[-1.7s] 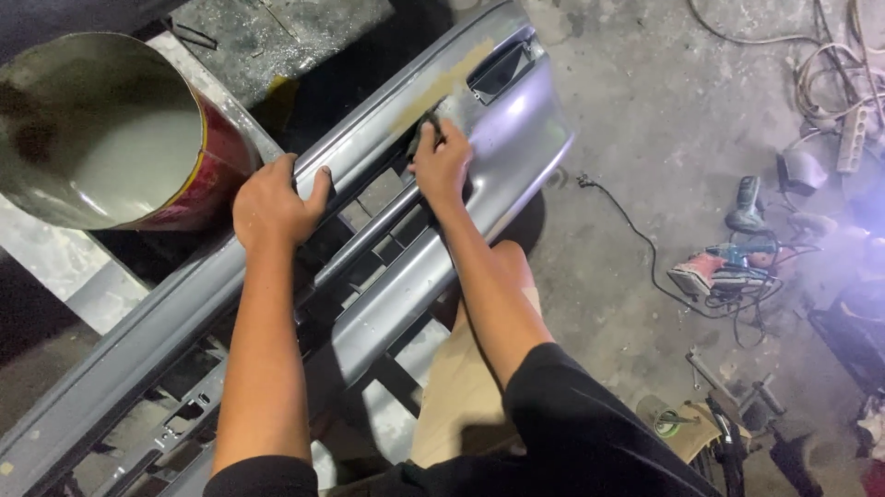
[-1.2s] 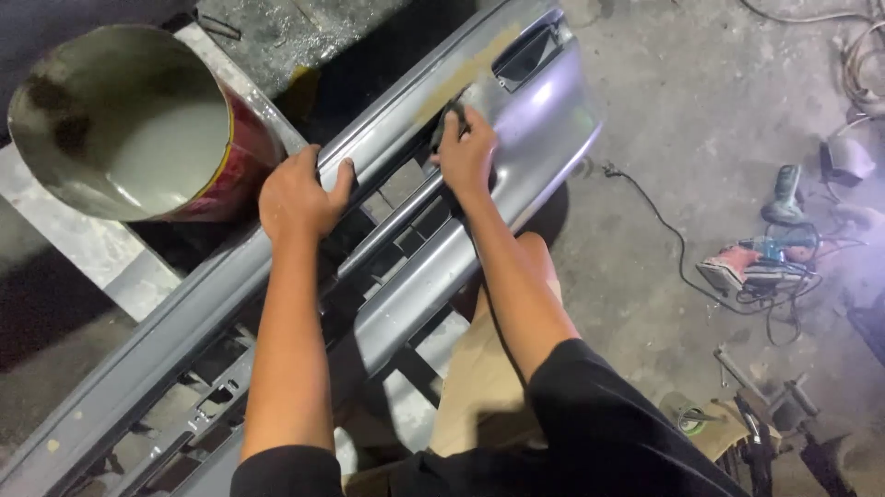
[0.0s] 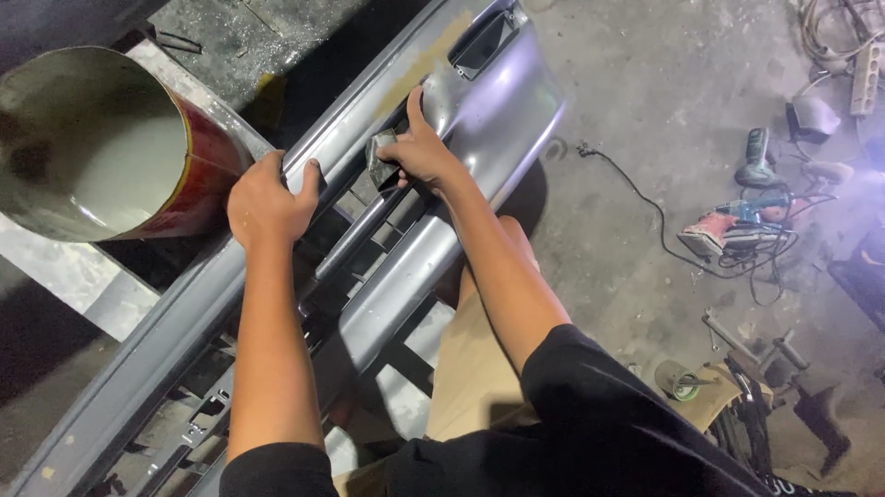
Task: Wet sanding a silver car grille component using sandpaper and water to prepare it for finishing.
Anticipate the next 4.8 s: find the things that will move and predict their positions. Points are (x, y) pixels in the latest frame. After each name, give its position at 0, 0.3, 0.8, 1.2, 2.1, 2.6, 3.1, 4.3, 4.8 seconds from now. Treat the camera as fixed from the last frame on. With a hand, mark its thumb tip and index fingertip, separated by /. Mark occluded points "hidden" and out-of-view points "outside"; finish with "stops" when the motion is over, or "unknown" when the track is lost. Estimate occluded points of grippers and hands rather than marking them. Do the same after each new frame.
dark folded sandpaper: (383, 159) (378, 166) (393, 131) (352, 123) (350, 116) (371, 97) (383, 76) (393, 57) (408, 39)
left hand: (308, 165)/(281, 161) (307, 159)/(280, 158) (305, 162)/(277, 159) (306, 162)/(278, 161) (306, 169)/(276, 184) (228, 185)/(218, 172) (128, 118)/(138, 130) (302, 142)/(278, 167) (300, 140)/(277, 168)
right hand: (385, 154)/(426, 89) (378, 164)/(411, 105) (389, 122)/(386, 110) (336, 113)/(360, 108) (370, 148)/(351, 115) (379, 156)/(358, 119) (379, 130)/(365, 93) (375, 117)/(372, 80) (393, 86)/(383, 56)

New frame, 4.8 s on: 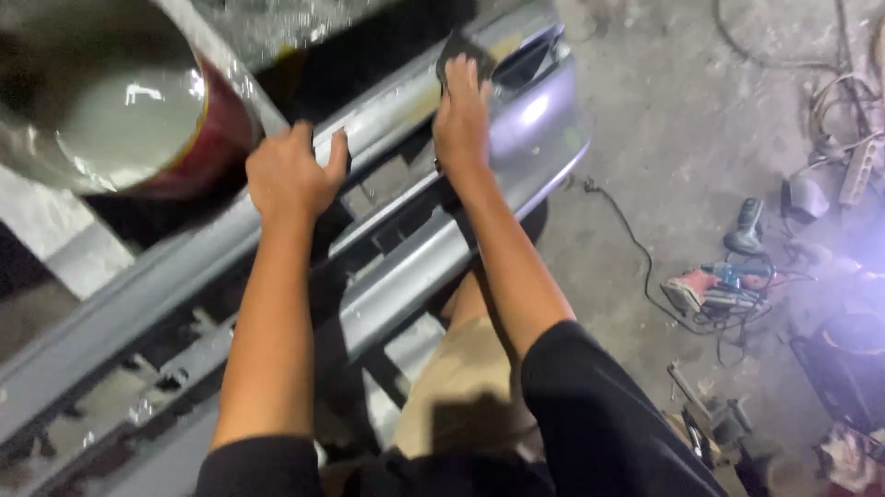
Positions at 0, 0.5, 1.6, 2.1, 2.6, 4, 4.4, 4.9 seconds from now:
dark folded sandpaper: (465, 59) (454, 56) (395, 84) (427, 63) (486, 40) (469, 42) (435, 59) (486, 33)
right hand: (439, 100)/(435, 69) (441, 103)/(439, 65) (408, 109)/(405, 77) (420, 118)/(418, 78) (459, 74)/(453, 58) (445, 89)/(441, 56) (420, 115)/(418, 74) (460, 78)/(458, 46)

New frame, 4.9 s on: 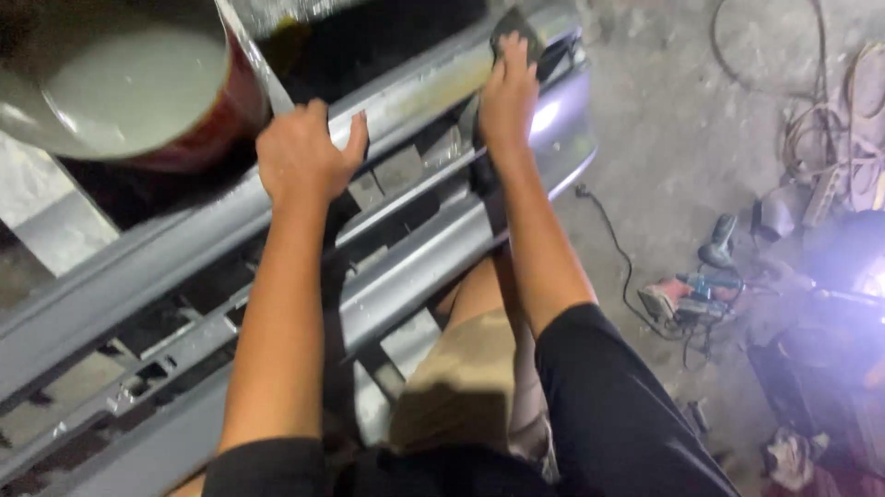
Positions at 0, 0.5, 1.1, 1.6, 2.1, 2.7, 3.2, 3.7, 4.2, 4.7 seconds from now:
dark folded sandpaper: (516, 36) (483, 37) (470, 48) (440, 70) (455, 64) (449, 90) (461, 68) (517, 45) (501, 53) (471, 72)
left hand: (354, 111)/(315, 132) (359, 110)/(320, 126) (365, 137)/(356, 108) (146, 62)/(106, 68) outside (420, 73)/(415, 69) (376, 137)/(350, 91) (378, 140)/(349, 94) stops
right hand: (484, 77)/(486, 44) (476, 74)/(478, 40) (472, 88)/(465, 66) (452, 109)/(445, 69) (443, 120)/(443, 81) (450, 115)/(452, 78) (445, 109)/(452, 75) (483, 74)/(494, 49) (483, 93)/(487, 62) (468, 102)/(470, 74)

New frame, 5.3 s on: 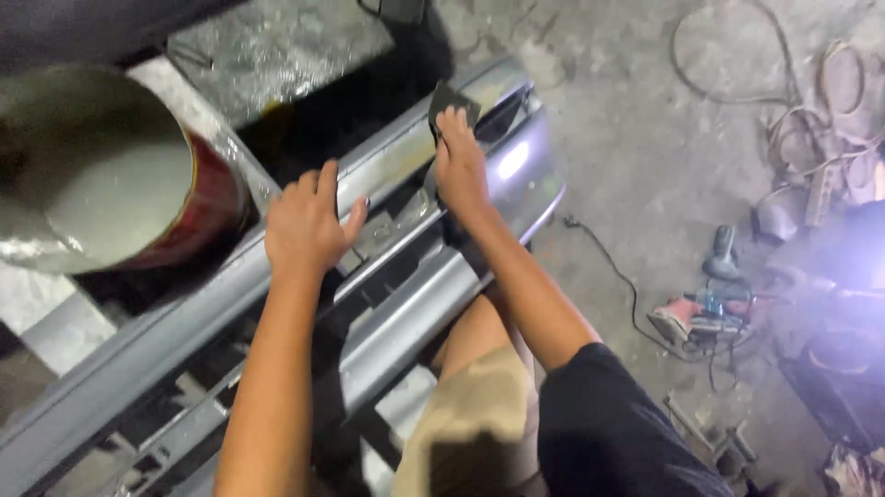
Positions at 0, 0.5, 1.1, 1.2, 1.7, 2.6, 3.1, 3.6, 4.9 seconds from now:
dark folded sandpaper: (452, 109) (485, 77) (469, 99) (495, 82) (456, 97) (502, 85) (485, 97) (480, 112) (493, 93)
left hand: (360, 203)/(325, 164) (360, 201)/(323, 161) (361, 202)/(327, 165) (359, 202)/(324, 166) (353, 197)/(318, 160) (355, 204)/(320, 170) (349, 217)/(332, 168) (122, 185)/(116, 192) (365, 195)/(330, 165)
right hand: (454, 133)/(455, 109) (471, 112)/(479, 87) (473, 122)/(466, 101) (490, 110)/(486, 91) (470, 121)/(465, 97) (498, 110)/(493, 92) (484, 117)/(482, 101) (487, 127)/(487, 118) (478, 122)/(485, 102)

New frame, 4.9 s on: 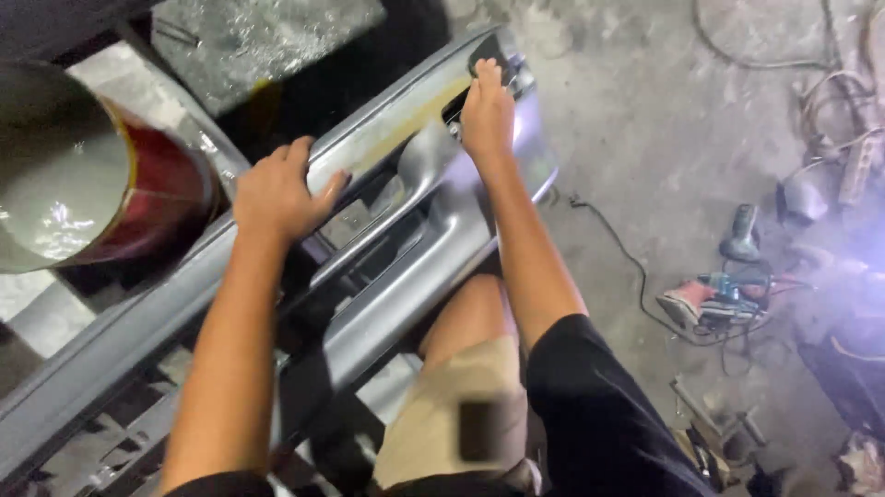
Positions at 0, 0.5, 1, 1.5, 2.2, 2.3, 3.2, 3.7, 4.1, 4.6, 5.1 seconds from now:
dark folded sandpaper: (487, 57) (491, 59) (492, 65) (479, 81) (468, 99) (483, 82) (438, 119) (422, 161) (425, 160) (436, 111) (427, 138)
left hand: (345, 178)/(308, 147) (344, 177)/(306, 146) (347, 176)/(307, 145) (347, 194)/(318, 142) (391, 175)/(352, 126) (390, 175)/(351, 125) (381, 183)/(344, 126) (365, 213)/(339, 150) (359, 215)/(336, 147) (363, 210)/(334, 148) (368, 206)/(340, 145)
right hand: (471, 90)/(478, 67) (467, 94)/(480, 64) (470, 93)/(483, 70) (466, 125)/(471, 83) (468, 138)/(464, 98) (476, 129)/(475, 89) (439, 155)/(431, 123) (426, 185)/(421, 154) (424, 178)/(418, 149) (428, 141)/(418, 117) (410, 169)/(409, 130)

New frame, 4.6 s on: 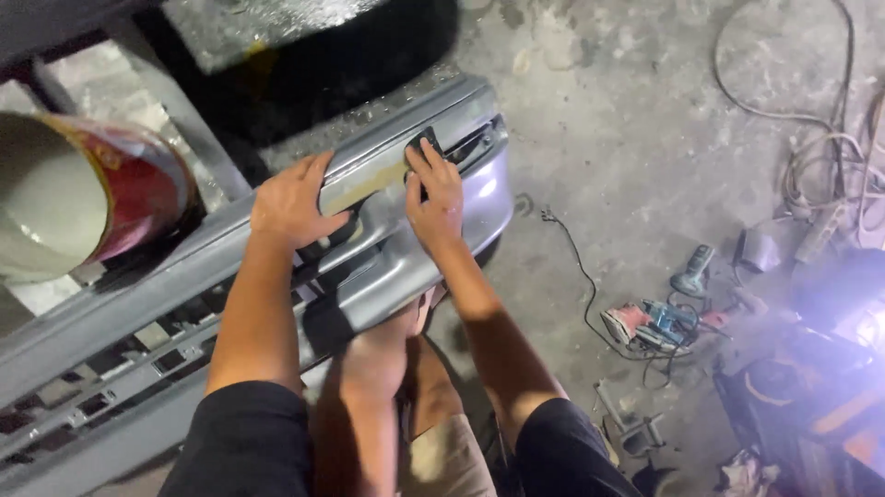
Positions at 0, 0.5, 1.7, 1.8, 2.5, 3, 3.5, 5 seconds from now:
dark folded sandpaper: (423, 146) (414, 165) (405, 177) (402, 185) (437, 142) (404, 173) (394, 177) (459, 143)
left hand: (345, 217)/(326, 154) (348, 218)/(330, 157) (361, 220)/(351, 150) (361, 223)/(360, 153) (369, 216)/(374, 146) stops
right hand: (412, 173)/(405, 150) (393, 191)/(398, 156) (380, 205)/(385, 172) (383, 204)/(383, 172) (407, 170)/(414, 140) (387, 197)/(389, 163) (382, 202)/(378, 171) (433, 159)/(443, 131)

